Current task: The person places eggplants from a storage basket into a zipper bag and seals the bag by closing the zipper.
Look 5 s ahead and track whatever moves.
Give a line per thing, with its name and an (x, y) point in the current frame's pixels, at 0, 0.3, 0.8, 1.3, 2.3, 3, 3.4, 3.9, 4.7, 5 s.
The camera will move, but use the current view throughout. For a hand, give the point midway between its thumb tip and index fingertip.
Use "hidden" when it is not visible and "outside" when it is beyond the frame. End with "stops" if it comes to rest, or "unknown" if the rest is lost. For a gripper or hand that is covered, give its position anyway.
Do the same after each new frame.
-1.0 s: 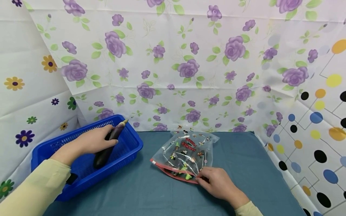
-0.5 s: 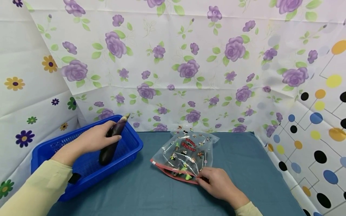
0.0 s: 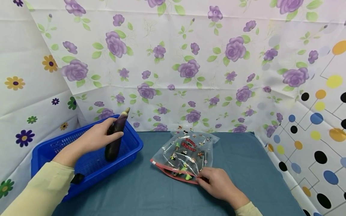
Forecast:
long purple eggplant: (115, 138) (118, 136) (129, 132) (143, 142) (159, 162) (163, 177) (163, 185) (160, 191) stops
left hand: (122, 126) (123, 124) (131, 122) (144, 132) (160, 150) (166, 162) (169, 171) (168, 179) (165, 184) (164, 182)

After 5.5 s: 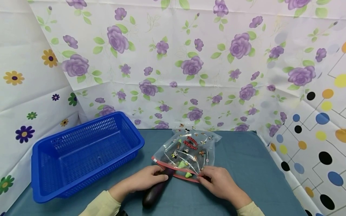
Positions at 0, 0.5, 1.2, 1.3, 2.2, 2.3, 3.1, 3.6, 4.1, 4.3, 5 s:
long purple eggplant: (161, 185) (163, 184) (167, 175) (167, 175) (170, 175) (171, 174) (175, 171) (177, 169) (182, 166) (183, 165) (185, 162)
left hand: (164, 176) (166, 175) (162, 174) (162, 175) (164, 179) (163, 180) (165, 182) (168, 181) (174, 177) (174, 176) (175, 174)

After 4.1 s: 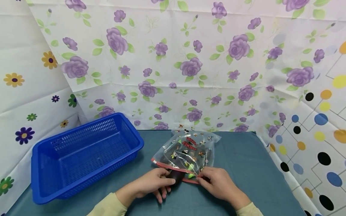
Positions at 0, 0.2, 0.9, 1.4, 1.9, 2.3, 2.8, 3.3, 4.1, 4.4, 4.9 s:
long purple eggplant: (181, 167) (182, 166) (184, 163) (185, 160) (187, 159) (187, 158) (187, 156) hidden hidden hidden hidden
left hand: (173, 178) (174, 177) (174, 175) (176, 174) (177, 173) (177, 171) (177, 171) (167, 171) (156, 164) stops
right hand: (194, 178) (194, 178) (194, 178) (194, 178) (194, 178) (194, 177) (195, 177) (195, 177) (199, 175) (200, 174) (203, 173)

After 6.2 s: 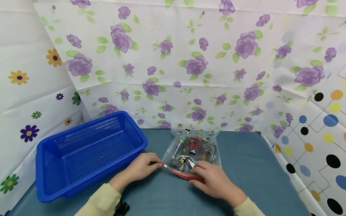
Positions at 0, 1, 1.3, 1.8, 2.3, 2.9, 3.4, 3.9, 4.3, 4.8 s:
right hand: (187, 177) (166, 169) (165, 167) (164, 166) (164, 167) (167, 170) (170, 171) (172, 171) (175, 171) (178, 172)

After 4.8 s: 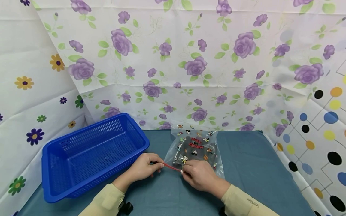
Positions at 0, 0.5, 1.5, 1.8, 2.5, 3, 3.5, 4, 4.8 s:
right hand: (180, 171) (182, 172) (188, 173) (190, 173) (194, 174) (197, 174) (200, 175) (206, 176) (213, 177)

